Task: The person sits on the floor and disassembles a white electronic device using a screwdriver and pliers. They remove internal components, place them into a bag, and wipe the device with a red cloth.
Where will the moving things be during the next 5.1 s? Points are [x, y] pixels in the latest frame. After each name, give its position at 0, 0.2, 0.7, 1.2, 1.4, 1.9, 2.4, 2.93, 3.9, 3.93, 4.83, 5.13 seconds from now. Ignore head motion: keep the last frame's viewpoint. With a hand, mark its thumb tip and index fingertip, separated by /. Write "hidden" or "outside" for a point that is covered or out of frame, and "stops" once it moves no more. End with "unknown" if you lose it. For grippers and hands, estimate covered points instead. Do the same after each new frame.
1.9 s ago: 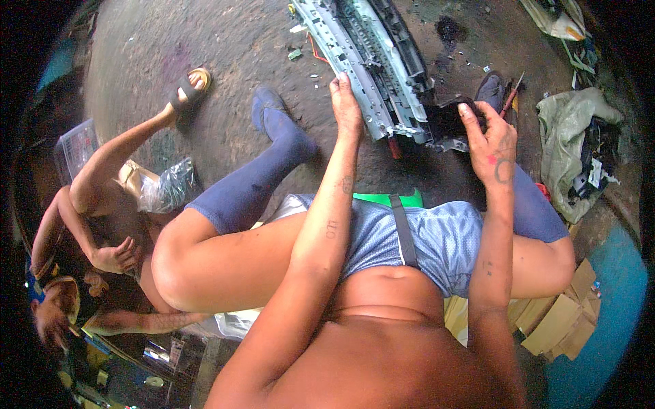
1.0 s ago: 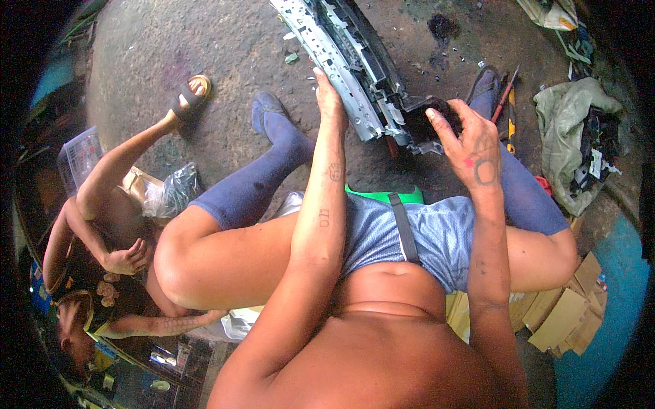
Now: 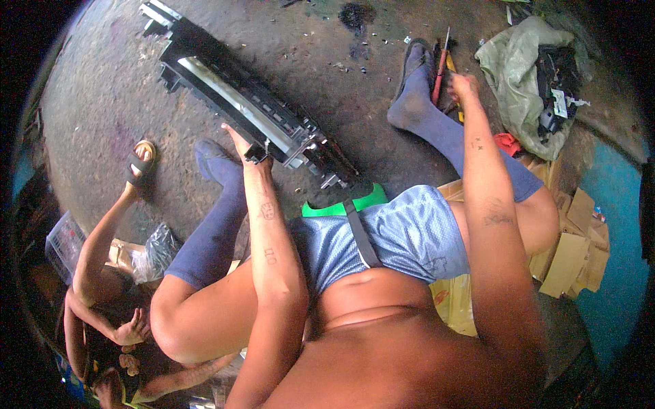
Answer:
black plastic and metal printer assembly: [243, 111] [240, 113] [265, 114] [294, 95] [288, 104] [304, 91] [311, 88] [318, 85] [329, 82] [329, 83] [325, 75] [326, 71]
screwdriver with red and black handle: hidden hidden hidden [477, 79] [423, 170] [345, 155] [347, 148] [360, 146] [360, 141] [365, 140] [399, 124] [411, 119]
right hand: [445, 67]/[446, 74] [419, 67]/[425, 69] [337, 152]/[342, 149] [470, 94]/[465, 73] [425, 198]/[423, 155] [342, 170]/[339, 155] [340, 160]/[341, 147] [351, 153]/[363, 141] [360, 155]/[347, 141] [362, 154]/[350, 137] [352, 145]/[354, 138] [343, 140]/[347, 135]

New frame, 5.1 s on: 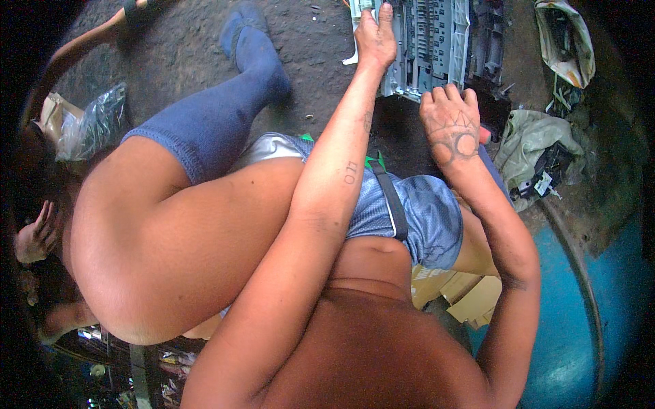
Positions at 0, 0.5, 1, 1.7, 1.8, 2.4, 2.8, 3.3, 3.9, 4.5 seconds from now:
black plastic and metal printer assembly: [440, 43] [442, 42] [442, 41] [426, 50] [418, 48] [405, 47] [405, 47] [407, 47] [414, 48] [422, 51]
screwdriver with red and black handle: [483, 133] [478, 129] [475, 128] [438, 155] [415, 168] [429, 102] [428, 100] [430, 99] [434, 98] [438, 94]
left hand: [383, 4]/[375, 9] [386, 4]/[379, 9] [387, 4]/[377, 5] [373, 6]/[377, 21] [367, 4]/[371, 10] [353, 4]/[361, 5] [353, 3]/[363, 6] [354, 3]/[360, 6] [360, 4]/[362, 7] [366, 4]/[368, 8]
right hand: [430, 106]/[433, 104] [424, 102]/[426, 102] [422, 103]/[424, 103] [411, 145]/[409, 148] [401, 174]/[407, 160] [432, 117]/[436, 93] [430, 113]/[438, 94] [432, 110]/[439, 94] [438, 105]/[445, 96] [437, 105]/[432, 87]

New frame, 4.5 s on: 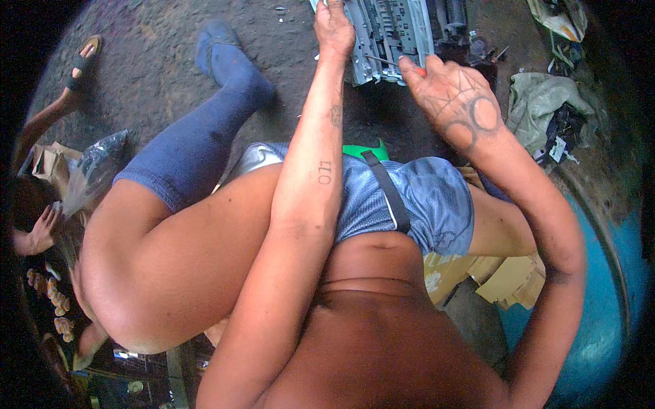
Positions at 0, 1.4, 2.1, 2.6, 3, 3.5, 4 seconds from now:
black plastic and metal printer assembly: [399, 29] [398, 32] [416, 22] [413, 27] [416, 25] [417, 27] [418, 33]
screwdriver with red and black handle: [416, 71] [412, 75] [420, 73] [425, 69] [429, 72] [415, 64] [421, 62]
left hand: outside outside outside outside/[348, 3] outside outside outside
right hand: [417, 83]/[408, 65] [421, 85]/[422, 72] [416, 76]/[427, 68] [439, 86]/[428, 69] [439, 90]/[429, 75] [433, 77]/[413, 60] [439, 77]/[412, 58]

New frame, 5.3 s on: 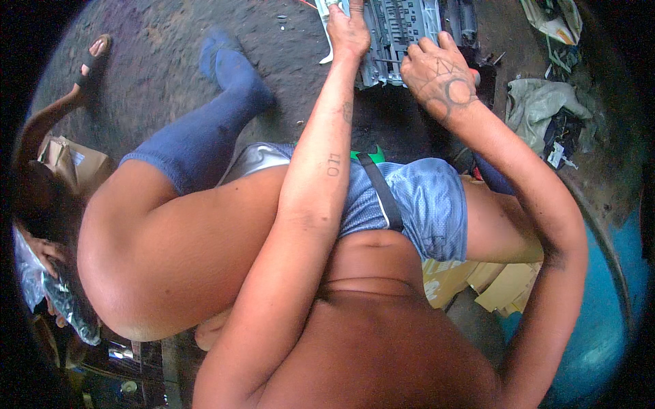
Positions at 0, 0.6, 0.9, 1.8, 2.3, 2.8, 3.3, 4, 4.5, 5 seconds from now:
black plastic and metal printer assembly: [411, 26] [413, 20] [413, 17] [416, 10] [417, 8] [419, 8] [409, 31] [404, 28] stops
screwdriver with red and black handle: [401, 61] [465, 67] [460, 64] [461, 71] [462, 78] [457, 91] [424, 166] [415, 63] stops
right hand: [413, 71]/[415, 70] [404, 65]/[407, 66] [396, 59]/[396, 54] [397, 63]/[399, 61] [393, 59]/[396, 58] [382, 60]/[396, 54] [404, 152]/[402, 169] [433, 75]/[422, 59] [421, 70]/[418, 53] [422, 71]/[418, 50]

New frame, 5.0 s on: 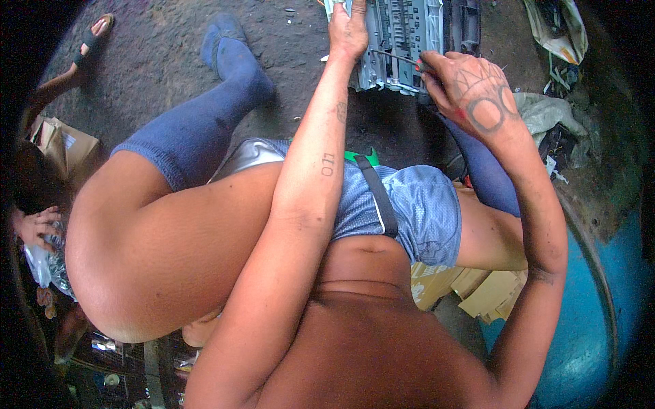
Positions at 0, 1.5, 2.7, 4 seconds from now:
black plastic and metal printer assembly: [412, 33] [417, 34] [388, 22] [358, 8]
screwdriver with red and black handle: [422, 65] [417, 62] [506, 110] [497, 82]
left hand: outside outside/[353, 2] outside/[335, 10] outside/[329, 2]
right hand: [430, 78]/[428, 57] [434, 74]/[436, 72] [480, 98]/[498, 94] [465, 77]/[485, 73]

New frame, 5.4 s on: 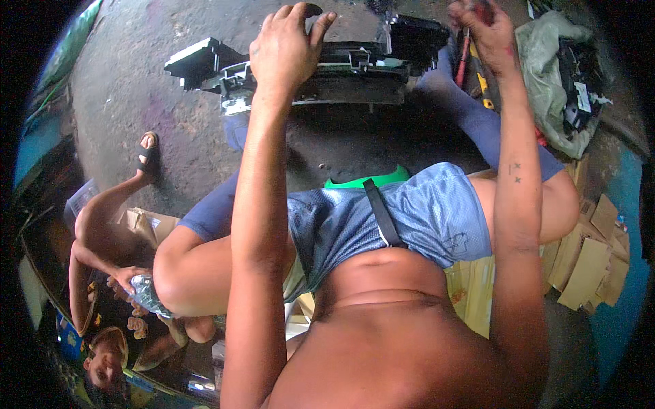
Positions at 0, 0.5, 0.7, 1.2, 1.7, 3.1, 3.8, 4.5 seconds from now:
black plastic and metal printer assembly: [327, 74] [314, 61] [314, 61] [314, 61] [317, 50] [296, 17] [304, 15] [313, 12]
screwdriver with red and black handle: [479, 12] [497, 56] [500, 66] [505, 82] [505, 82] [505, 82] hidden hidden
hammer with yellow and black handle: [479, 74] [479, 74] [479, 74] [479, 74] [481, 74] [485, 15] outside [461, 19]
left hand: [324, 19]/[312, 10] outside [199, 13]/outside [317, 47]/[310, 12] [298, 32]/[301, 12] outside outside outside
right hand: [435, 20]/[437, 3] [500, 62]/[514, 71] [530, 51]/[494, 37] [539, 62]/[526, 61] [472, 77]/[488, 74] [436, 33]/[437, 33] [479, 2]/outside [450, 47]/[448, 49]

